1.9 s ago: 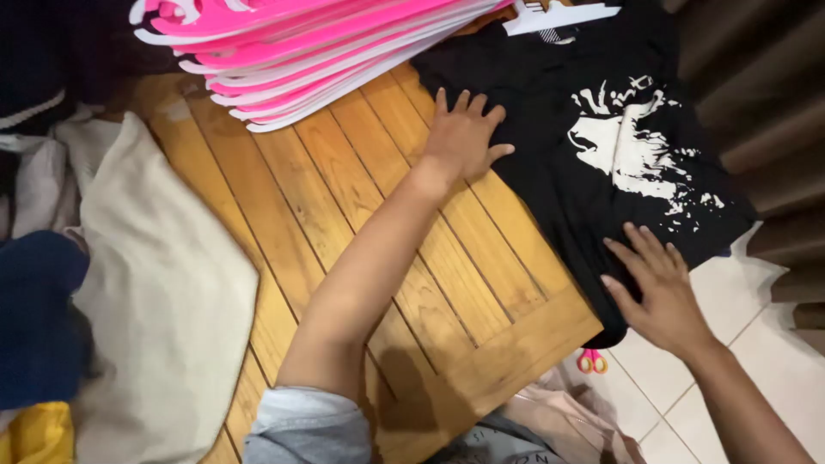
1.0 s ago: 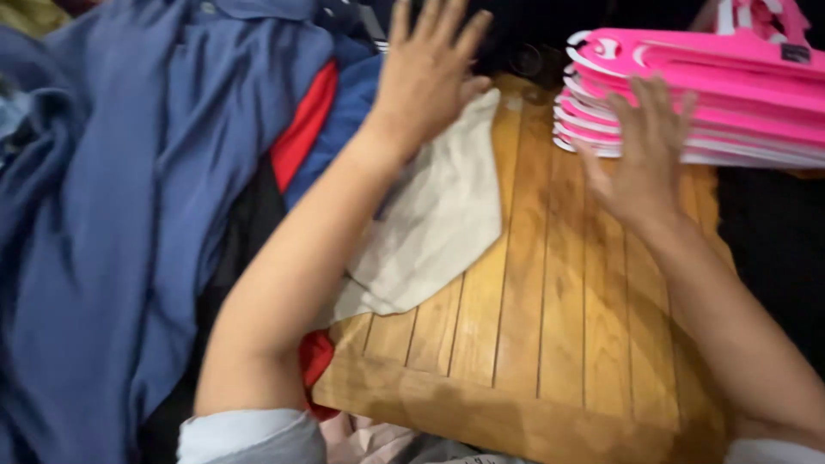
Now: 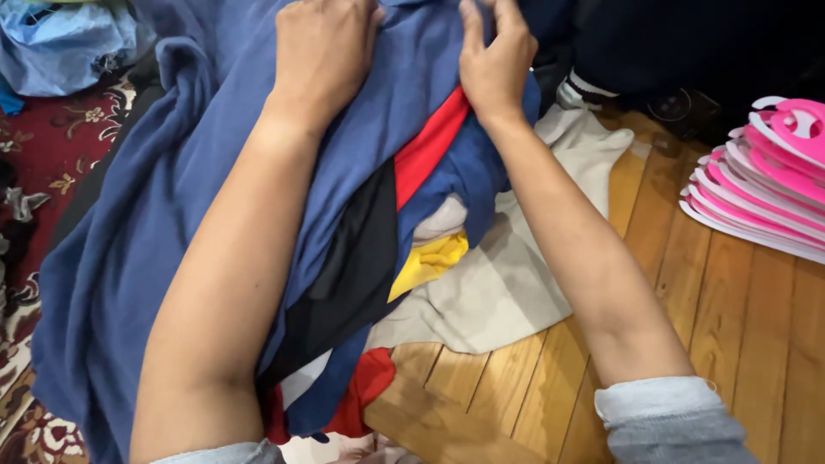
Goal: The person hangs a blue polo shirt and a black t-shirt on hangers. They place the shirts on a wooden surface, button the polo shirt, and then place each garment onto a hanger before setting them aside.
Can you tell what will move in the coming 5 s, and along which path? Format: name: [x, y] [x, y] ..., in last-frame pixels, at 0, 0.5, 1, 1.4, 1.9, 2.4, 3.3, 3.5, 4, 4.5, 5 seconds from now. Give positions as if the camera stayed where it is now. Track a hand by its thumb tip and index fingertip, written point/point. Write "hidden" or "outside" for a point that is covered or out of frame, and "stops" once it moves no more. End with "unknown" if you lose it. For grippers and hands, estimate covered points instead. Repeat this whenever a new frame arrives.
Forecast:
blue polo shirt: [322, 180] [284, 171] [548, 353] [598, 376] [563, 355] [577, 373] [582, 376] [585, 375] [582, 376] stops
left hand: [380, 17]/[363, 18] [523, 100]/[504, 105] [771, 388]/[749, 377] [778, 317]/[762, 310] [612, 300]/[623, 239] [687, 335]/[694, 301] [692, 313]/[685, 302] [704, 310]/[707, 302] [698, 307]/[701, 299] [714, 319]/[719, 315] [693, 318]/[691, 310]
right hand: [469, 1]/[472, 9] [640, 30]/[639, 41] outside outside [691, 273]/[699, 267] [753, 283]/[764, 278] [700, 324]/[700, 312] [700, 325]/[708, 317] [704, 323]/[707, 324] [706, 324]/[703, 325] [711, 325]/[708, 337]

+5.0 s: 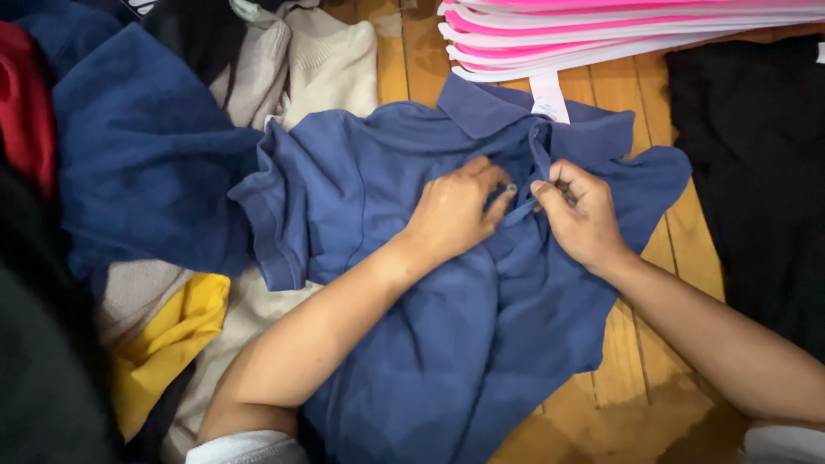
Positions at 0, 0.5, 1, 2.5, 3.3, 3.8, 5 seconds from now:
left hand: [508, 195]/[505, 185] [517, 171]/[491, 167] [494, 173]/[491, 166] [511, 184]/[509, 171] [516, 185]/[512, 172] [504, 179]/[506, 168] [507, 187]/[511, 165]
right hand: [537, 183]/[538, 197] [502, 222]/[526, 233] [529, 184]/[524, 192] [528, 181]/[533, 169] [528, 183]/[532, 174] [524, 182]/[525, 174] [540, 178]/[548, 182]

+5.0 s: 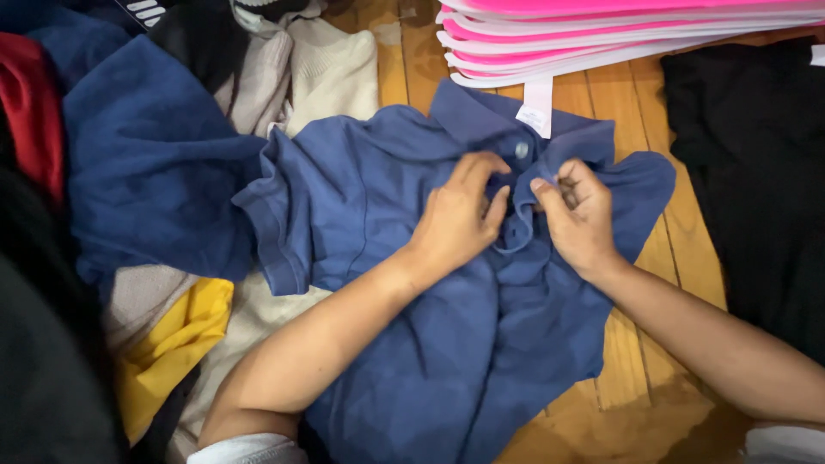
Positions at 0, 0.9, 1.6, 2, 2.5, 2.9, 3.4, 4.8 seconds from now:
left hand: [505, 192]/[508, 171] [464, 169]/[488, 140] [508, 181]/[527, 171] [490, 188]/[498, 174] [417, 183]/[408, 187] [446, 209]/[418, 132] [465, 188]/[444, 137] [430, 149]/[423, 109]
right hand: [537, 183]/[545, 187] [595, 215]/[554, 175] [570, 238]/[556, 213] [574, 234]/[561, 208] [599, 248]/[594, 242] [576, 214]/[610, 206] [564, 222]/[581, 144] [563, 229]/[575, 149]

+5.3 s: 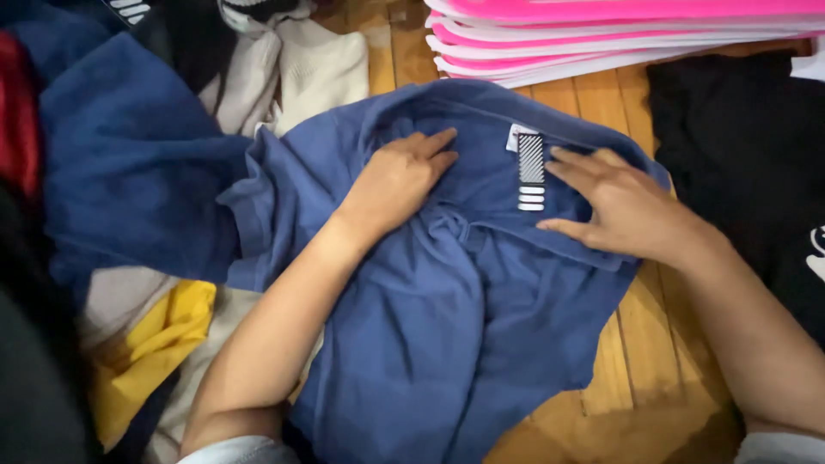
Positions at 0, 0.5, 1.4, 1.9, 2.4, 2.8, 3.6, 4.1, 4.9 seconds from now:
blue polo shirt: [449, 286] [446, 290] [446, 294] [441, 293] [442, 290] [453, 293] [434, 310] [442, 300] [450, 294]
pink plastic hanger: hidden hidden hidden hidden outside outside [691, 76] [586, 101] [654, 126]
left hand: [440, 172]/[453, 154] [444, 174]/[405, 126] [465, 194]/[456, 150] [411, 121]/[393, 73] [414, 132]/[411, 110] [416, 132]/[413, 112] [478, 163]/[478, 150] [397, 126]/[398, 113] [383, 103]/[379, 89]
right hand: [544, 233]/[546, 164] [548, 242]/[551, 159] [529, 226]/[535, 164] [591, 134]/[595, 126] outside outside [662, 86]/[704, 28] [664, 156]/[764, 58] [676, 156]/[731, 134]

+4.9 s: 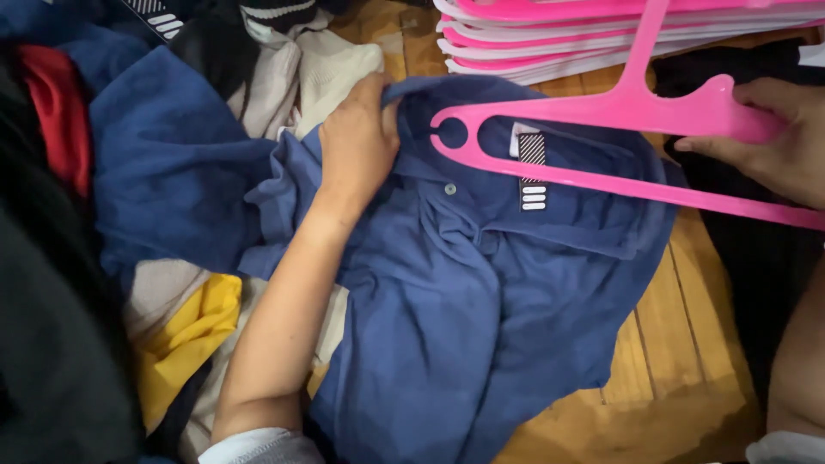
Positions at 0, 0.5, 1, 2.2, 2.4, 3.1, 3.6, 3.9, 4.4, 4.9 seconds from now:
blue polo shirt: [464, 284] [454, 287] [449, 290] [453, 284] [453, 284] [453, 284] [457, 274] [462, 267] [473, 298] [477, 295]
pink plastic hanger: [657, 116] [592, 130] [565, 138] [589, 131] [564, 146] [523, 114] [465, 82] [454, 82] [520, 166] [510, 145]
left hand: [395, 103]/[391, 91] [425, 109]/[428, 86] [499, 163]/[489, 129] [388, 145]/[361, 137] [432, 153]/[424, 144] [458, 142]/[420, 126] [401, 98]/[351, 125] [381, 99]/[307, 134] [463, 169]/[407, 168] [447, 151]/[394, 151]
right hand: [681, 144]/[734, 120] [611, 173]/[666, 133] [555, 174]/[608, 142] [593, 154]/[661, 126] [585, 155]/[630, 137] [549, 184]/[569, 172] [660, 189]/[643, 161] [703, 140]/[716, 119] [586, 222]/[599, 188] [633, 154]/[634, 163]

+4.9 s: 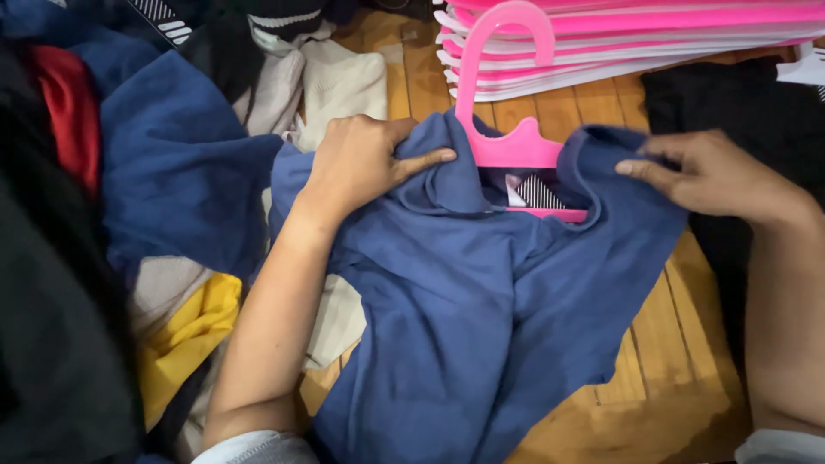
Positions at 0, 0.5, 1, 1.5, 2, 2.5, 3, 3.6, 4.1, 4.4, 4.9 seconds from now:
blue polo shirt: [477, 296] [469, 290] [470, 269] [481, 291] [475, 310] [475, 312] [478, 312] [470, 313] [471, 307] [470, 310] [472, 303]
pink plastic hanger: [509, 152] [496, 145] [473, 102] [485, 135] [463, 161] [449, 160] stops
left hand: [450, 156]/[398, 155] [438, 147]/[384, 155] [400, 108]/[365, 130] [420, 143]/[382, 160] [382, 176]/[355, 194] [427, 213]/[416, 199] [510, 293]/[491, 297] [467, 261]/[465, 238] [474, 211]/[468, 205] [467, 203]/[449, 199] [458, 202]/[450, 201]
right hand: [626, 162]/[627, 171] [638, 154]/[616, 137] [696, 120]/[683, 125] [622, 148]/[635, 126] [530, 197]/[556, 203] [531, 189]/[540, 169] [522, 210]/[525, 209] [510, 220]/[505, 210] [522, 202]/[522, 189] [512, 199]/[515, 198] [492, 197]/[499, 200]

